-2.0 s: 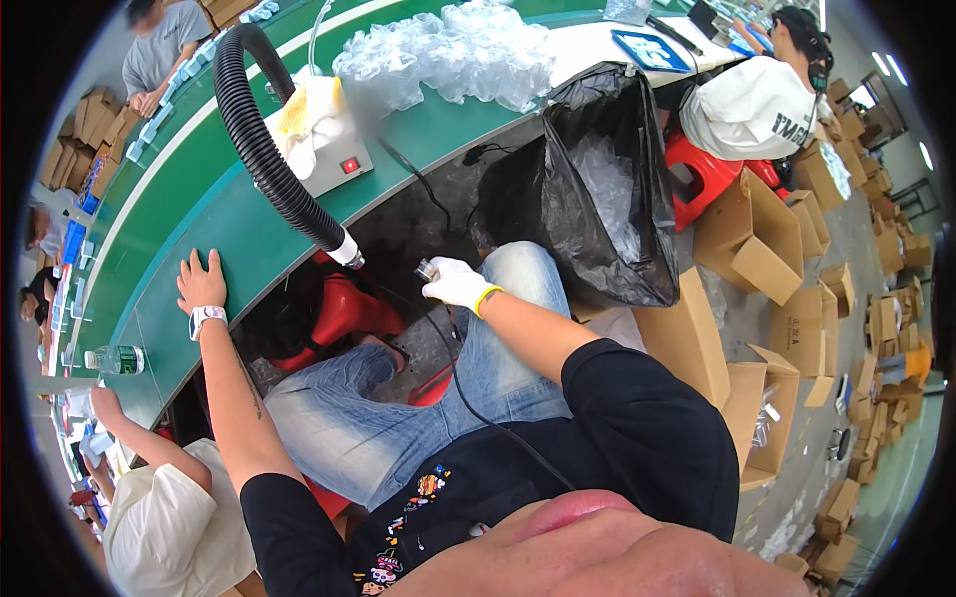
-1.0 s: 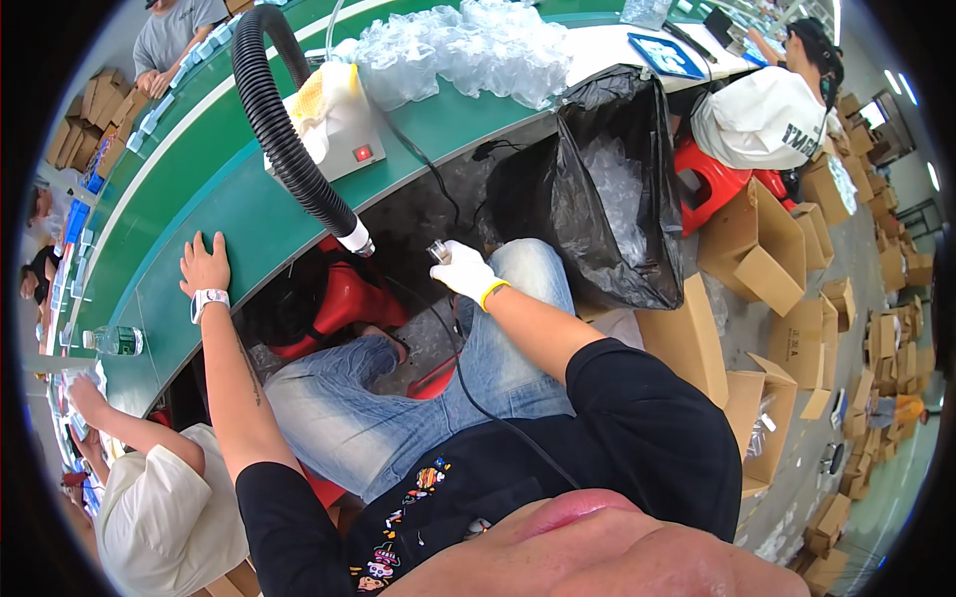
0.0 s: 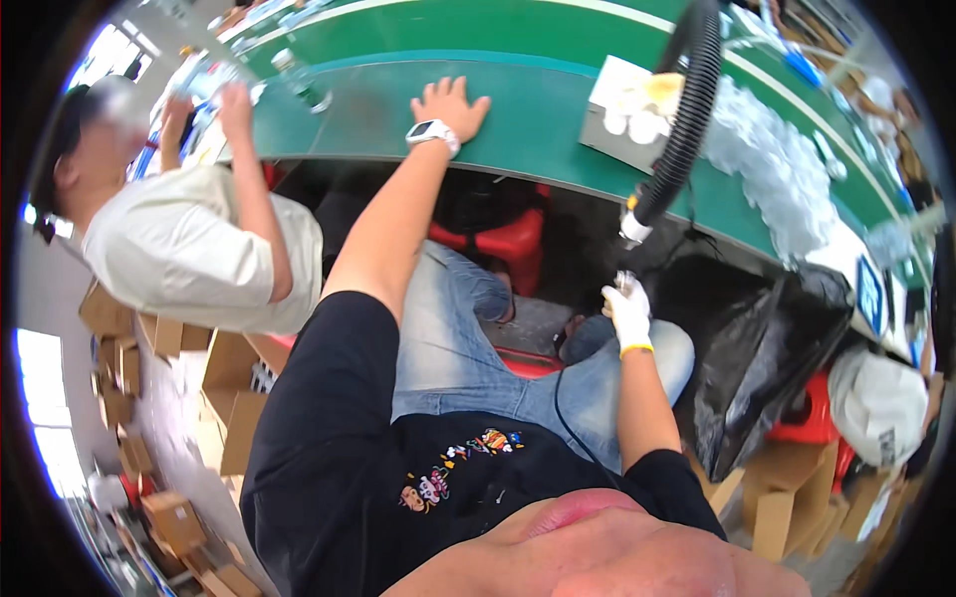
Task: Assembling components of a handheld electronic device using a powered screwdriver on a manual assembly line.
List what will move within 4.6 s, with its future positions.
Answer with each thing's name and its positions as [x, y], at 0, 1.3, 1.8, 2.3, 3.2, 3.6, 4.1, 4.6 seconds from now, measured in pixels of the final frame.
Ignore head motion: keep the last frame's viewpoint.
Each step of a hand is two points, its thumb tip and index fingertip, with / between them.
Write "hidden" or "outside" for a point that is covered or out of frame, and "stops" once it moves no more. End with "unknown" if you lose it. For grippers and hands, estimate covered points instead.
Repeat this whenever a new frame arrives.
light blue handheld fan: hidden [497, 157] [608, 261] [597, 273] [573, 303] [533, 408] [571, 318] [553, 350]
clear plastic cover: [624, 282] [621, 259] [606, 334] [614, 300] [592, 303] [553, 413] [578, 311] [579, 371]
left hand: [485, 100]/[460, 77] [474, 129]/[479, 114] [605, 223]/[594, 212] [599, 260]/[577, 236] [567, 276]/[570, 262] [534, 428]/[540, 413] [543, 308]/[544, 297] [547, 367]/[552, 341]
right hand: [604, 288]/[614, 282] [590, 268]/[596, 246] [585, 347]/[618, 310] [584, 308]/[622, 278] [587, 340]/[610, 295] [545, 420]/[544, 402] [637, 319]/[601, 303] [569, 393]/[565, 352]

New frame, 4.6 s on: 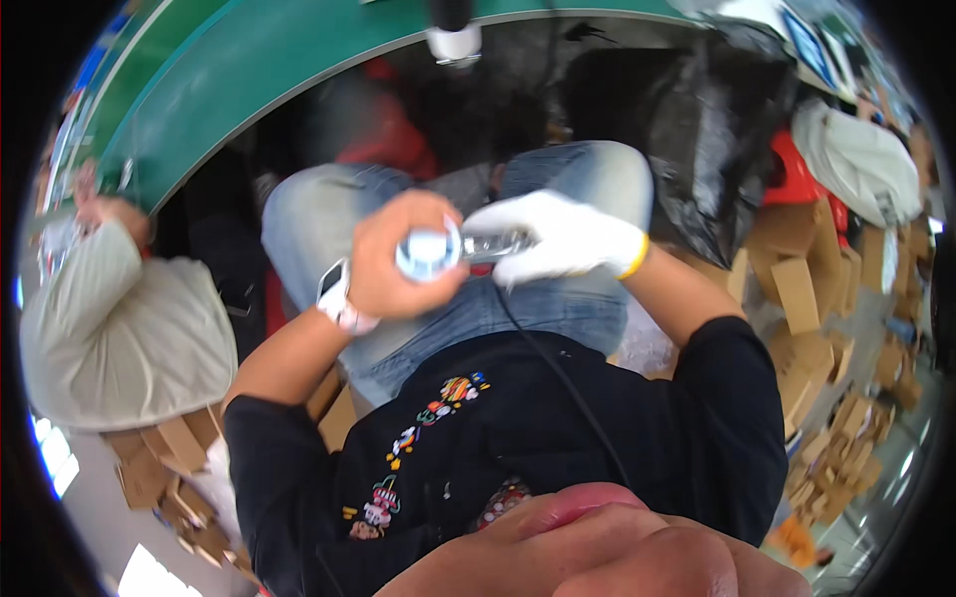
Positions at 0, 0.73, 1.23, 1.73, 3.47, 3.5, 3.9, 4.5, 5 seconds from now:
light blue handheld fan: [435, 251] [345, 63] hidden hidden outside stops
clear plastic cover: hidden hidden hidden hidden [466, 122] [458, 120] [465, 142] [464, 203] [458, 214]
left hand: [456, 262]/[442, 231] [271, 137]/[271, 118] [195, 1]/outside [253, 24]/[231, 15] [448, 88]/[473, 87] [457, 92]/[479, 90] [461, 152]/[454, 127] [447, 219]/[444, 190] [249, 49]/[223, 40]
right hand: [503, 274]/[474, 228] [572, 78]/[575, 47] outside outside [702, 163]/[705, 167] [708, 169]/[710, 174] [634, 149]/[651, 135] [464, 167]/[456, 159] [450, 222]/[443, 199]

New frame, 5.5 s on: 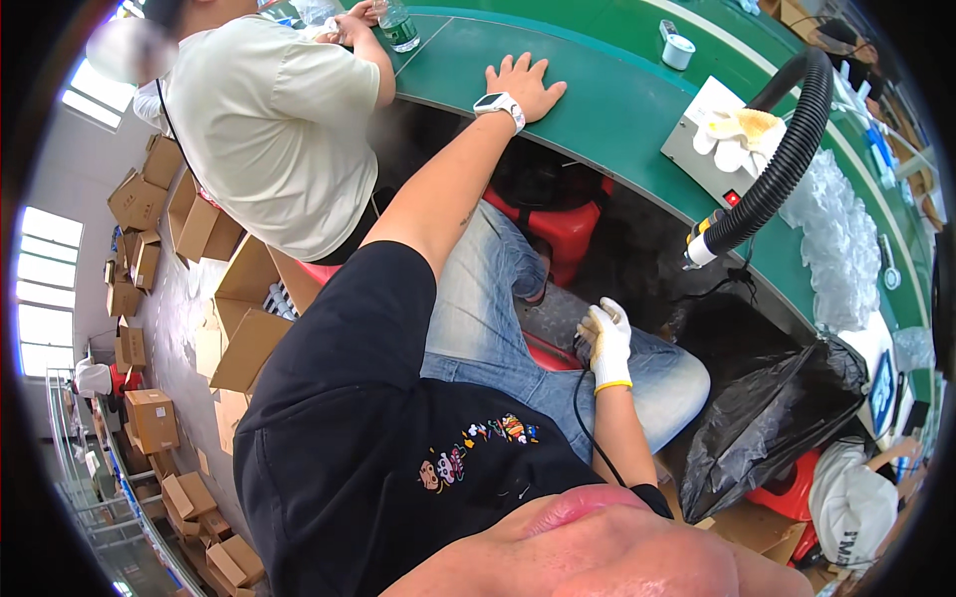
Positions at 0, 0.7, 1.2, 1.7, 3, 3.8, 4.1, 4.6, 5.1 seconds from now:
clear plastic cover: [584, 343] [585, 325] [583, 318] [579, 323] [582, 340] [579, 331] [579, 329] [579, 326] [579, 321]
left hand: [562, 85]/[541, 54] [559, 87]/[541, 58] [551, 82]/[534, 58] [609, 117]/outside unknown

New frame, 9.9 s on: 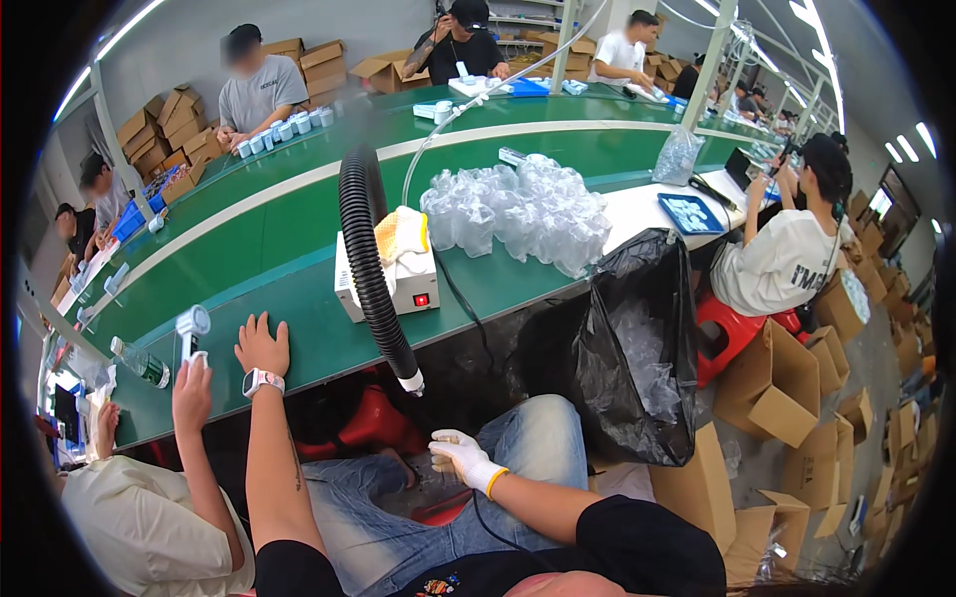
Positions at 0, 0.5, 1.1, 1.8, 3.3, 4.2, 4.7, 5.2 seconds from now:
light blue handheld fan: [191, 328] [191, 328] [198, 345] [388, 398] [371, 447] [409, 473] [279, 249] [282, 242]
clear plastic cover: [445, 463] [446, 464] [446, 465] [441, 435] [412, 437] [432, 475] hidden hidden
left hand: [282, 328]/[262, 316] [281, 326]/[263, 315] [215, 350]/[188, 346] [411, 398]/[403, 387] [359, 440]/[364, 427] [422, 483]/[412, 461] [266, 272]/[248, 257] [265, 266]/[241, 247]
right hand: [431, 445]/[433, 435] [429, 447]/[428, 434] [430, 437]/[429, 421] [430, 451]/[441, 401] [423, 462]/[406, 420] [427, 492]/[418, 469] [586, 266]/[596, 250] [589, 247]/[594, 245]

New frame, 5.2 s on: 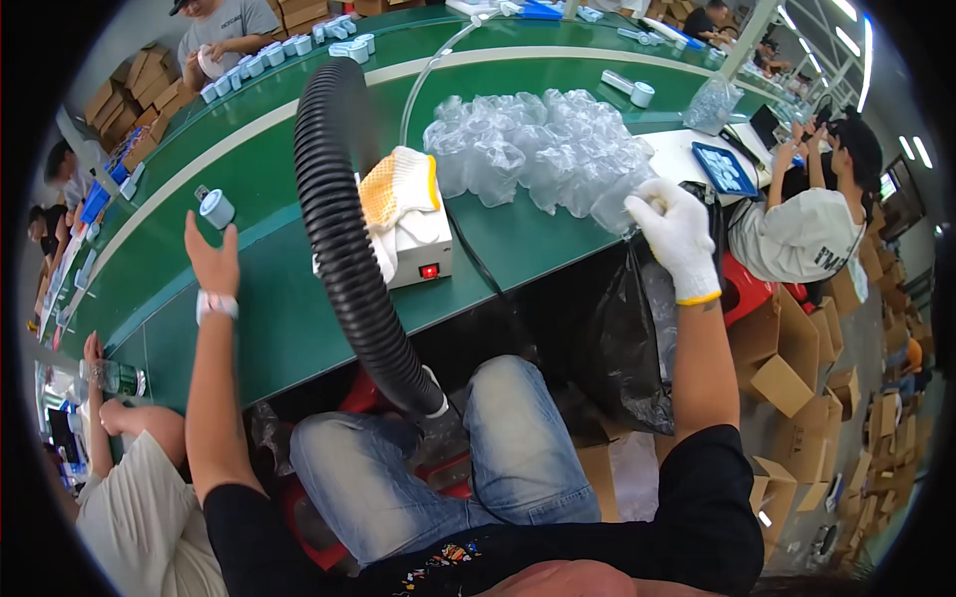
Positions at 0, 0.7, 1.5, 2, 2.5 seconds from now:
clear plastic cover: [624, 213] [445, 412] [458, 420] [448, 403] [442, 392]
left hand: [225, 233]/[194, 215] [415, 410]/[431, 378] [442, 401]/[454, 387] [406, 398]/[421, 388] [405, 409]/[437, 402]
right hand: [635, 206]/[639, 203] [444, 431]/[442, 396] [655, 323]/[671, 318] [647, 342]/[673, 314] [433, 420]/[438, 379]

